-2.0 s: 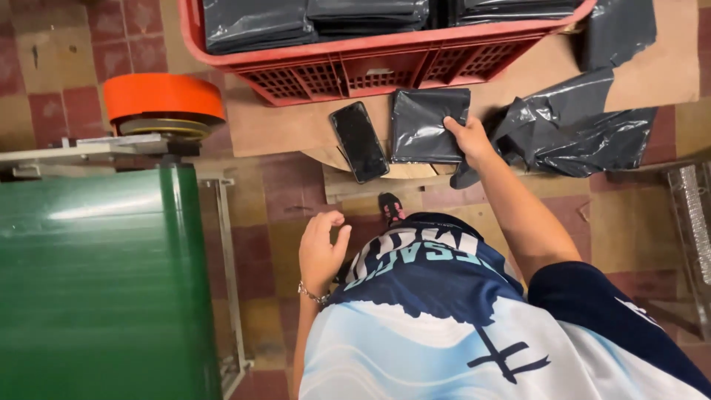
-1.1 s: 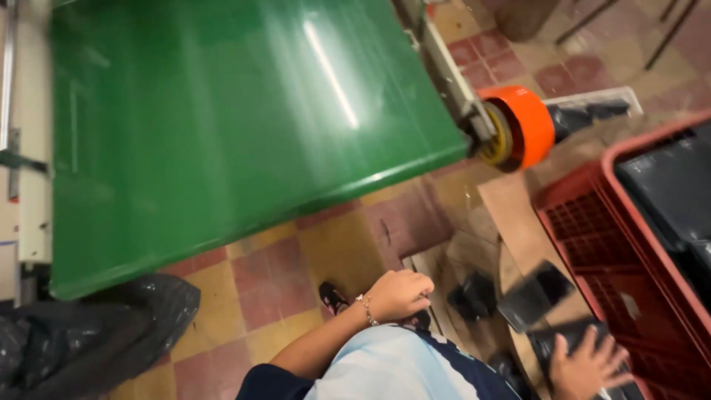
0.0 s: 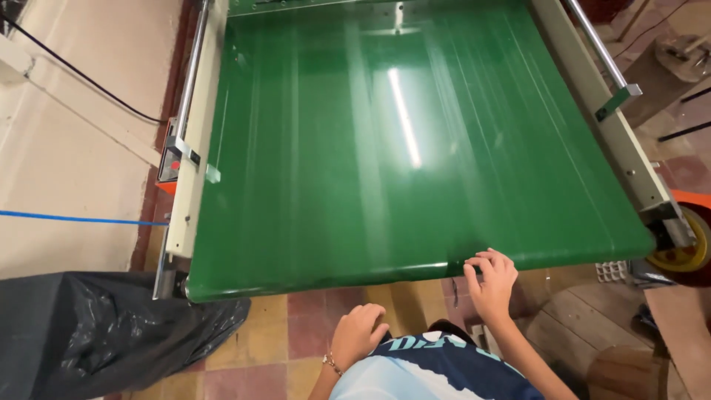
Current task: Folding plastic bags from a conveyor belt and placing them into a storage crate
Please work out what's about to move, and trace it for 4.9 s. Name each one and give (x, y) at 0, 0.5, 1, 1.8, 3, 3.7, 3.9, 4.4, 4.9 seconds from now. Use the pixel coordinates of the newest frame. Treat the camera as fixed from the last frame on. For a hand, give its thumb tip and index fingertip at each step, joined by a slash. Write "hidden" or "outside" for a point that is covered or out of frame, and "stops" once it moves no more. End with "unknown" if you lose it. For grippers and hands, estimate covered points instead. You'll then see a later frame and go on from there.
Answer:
black plastic bag: hidden hidden hidden (453, 53) (499, 162) (486, 171) (483, 174) (495, 161) (471, 117)
left hand: (384, 326)/(380, 321) (398, 297)/(397, 298) (426, 278)/(425, 281) (455, 258)/(453, 256) (499, 182)/(486, 180) (526, 211)/(517, 173) (526, 213)/(518, 175) (503, 180)/(500, 165) (394, 103)/(417, 126)
right hand: (468, 266)/(468, 267) (480, 256)/(480, 258) (498, 232)/(498, 233) (522, 220)/(525, 220) (579, 250)/(583, 241) (546, 243)/(586, 241) (546, 241)/(571, 242) (553, 228)/(552, 236) (519, 87)/(505, 93)

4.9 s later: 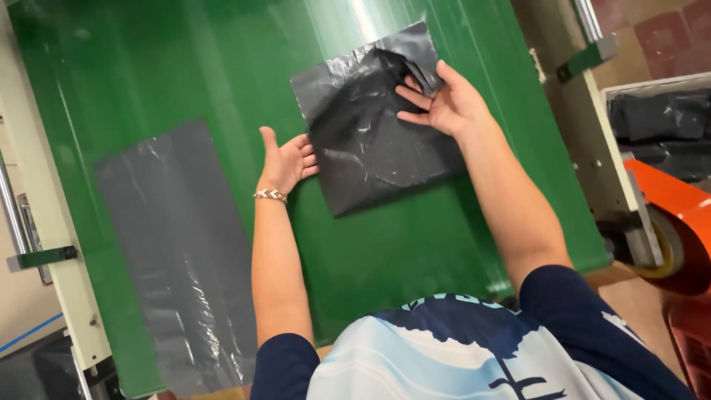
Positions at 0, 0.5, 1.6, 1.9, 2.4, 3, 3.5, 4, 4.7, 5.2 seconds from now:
black plastic bag: (378, 120) (383, 108) (396, 141) (390, 144) (401, 153) (431, 146) (424, 151) stops
black plastic bag: (181, 261) (181, 261) (181, 261) (181, 261) (181, 261) (181, 261) (181, 261) (188, 258) (204, 177) (192, 180)
left hand: (264, 129)/(315, 136) (314, 123)/(309, 128) (350, 150)/(332, 129) (386, 177)/(358, 139) (388, 209)/(377, 207) (397, 135)/(382, 140) (316, 351)/(279, 305) (191, 365)/(183, 349) (102, 161)/(104, 172) (106, 191)/(146, 187)
right hand: (436, 64)/(418, 73) (411, 47)/(410, 12) (416, 158)/(414, 131) (394, 148)/(399, 103) (383, 213)/(375, 191) (456, 162)/(445, 160) (340, 310)/(308, 291) (260, 336)/(255, 336) (199, 130)/(203, 119) (201, 128)/(201, 111)

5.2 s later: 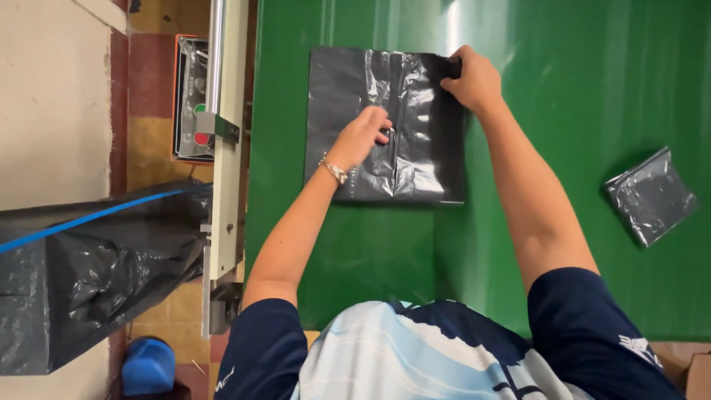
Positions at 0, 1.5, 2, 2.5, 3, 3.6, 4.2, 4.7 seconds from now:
black plastic bag: (387, 126) (399, 168) (393, 168) (409, 209) (424, 187) (587, 224) (627, 195) (707, 273)
left hand: (375, 107)/(385, 117) (389, 166)/(381, 134) (358, 213)/(350, 186) (396, 202)/(395, 224) (420, 172)/(400, 171) (610, 227)/(592, 216) (646, 177)/(632, 157) (702, 276)/outside
right hand: (446, 81)/(456, 64) (404, 150)/(414, 118) (428, 172)/(453, 138) (401, 257)/(391, 250) (445, 208)/(442, 204) (611, 251)/(636, 239) (686, 226)/(710, 212) outside

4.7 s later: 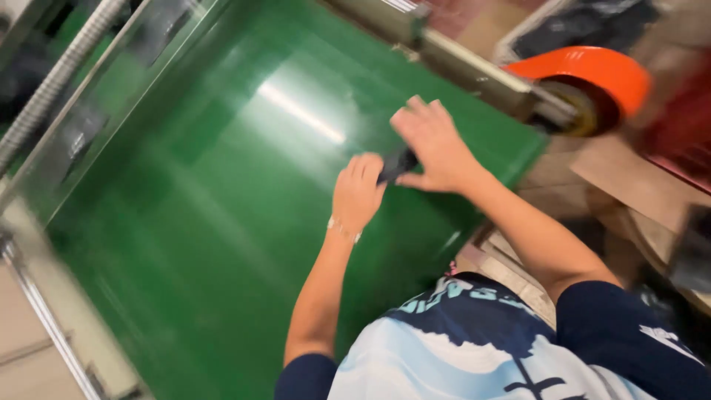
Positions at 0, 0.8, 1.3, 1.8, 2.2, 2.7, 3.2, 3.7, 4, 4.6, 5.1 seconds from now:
black plastic bag: (398, 167) (591, 277) outside outside outside stops
black plastic bag: hidden hidden hidden hidden hidden hidden hidden hidden hidden (284, 151) (342, 186)
left hand: (384, 180)/(379, 164) (503, 309)/(502, 287) (632, 302)/(633, 294) (679, 300)/(677, 289) (672, 306)/(669, 294) (582, 322)/(573, 312) (435, 349)/(424, 341) (374, 369)/(368, 363) (379, 349)/(370, 340) (408, 307)/(388, 290) (426, 290)/(399, 260)
right hand: (393, 184)/(394, 122) (633, 289)/(643, 282) outside outside outside outside (491, 249)/(491, 246) (417, 238)/(417, 237) (412, 215)/(410, 206) (431, 182)/(435, 164) (437, 192)/(462, 164)

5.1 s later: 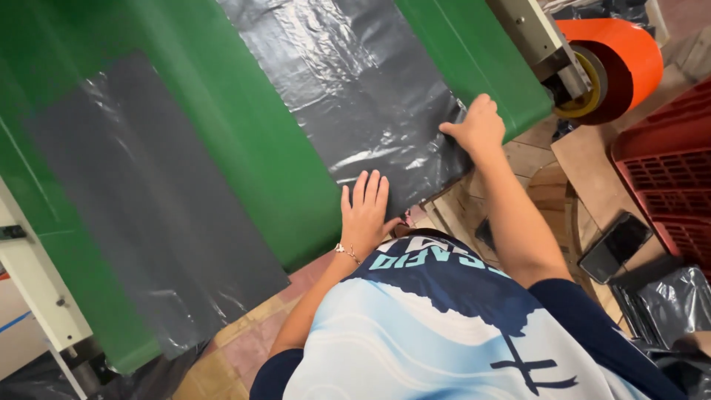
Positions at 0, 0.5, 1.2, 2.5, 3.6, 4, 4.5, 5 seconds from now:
black plastic bag: (347, 83) (360, 92) (342, 71) (349, 96) (355, 90) (386, 99) (393, 99) (380, 102)
left hand: (397, 221)/(386, 181) (380, 221)/(380, 218) (256, 39)/(256, 45) (248, 113)/(283, 102) (328, 153)/(323, 153) (348, 102)/(361, 125) (362, 94)/(343, 100) (298, 286)/(248, 266)
right hand: (439, 130)/(476, 110) (467, 147)/(480, 113) outside/(382, 2) (415, 79)/(407, 77) (359, 132)/(342, 94) (399, 143)/(399, 148) (424, 115)/(427, 108) (312, 267)/(274, 273)

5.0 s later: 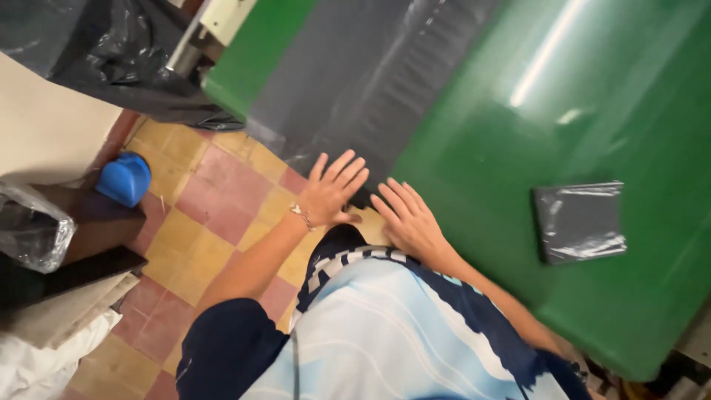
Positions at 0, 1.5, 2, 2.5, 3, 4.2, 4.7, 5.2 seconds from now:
black plastic bag: (580, 222) (580, 222) (580, 222) (580, 222) (580, 222) (580, 222) (601, 219) hidden
black plastic bag: (367, 78) (427, 27) (419, 9) (399, 37) (398, 31) (456, 106) (588, 215) (554, 212)
left hand: (364, 221)/(369, 170) outside outside outside (340, 31)/(332, 31) (447, 76)/(444, 67) (605, 192)/(594, 184) (577, 199)/(586, 170)
right hand: (386, 226)/(375, 198) outside outside (430, 69)/(424, 60) (414, 77)/(415, 58) (448, 128)/(459, 126) (596, 253)/(616, 256) (568, 246)/(610, 252)

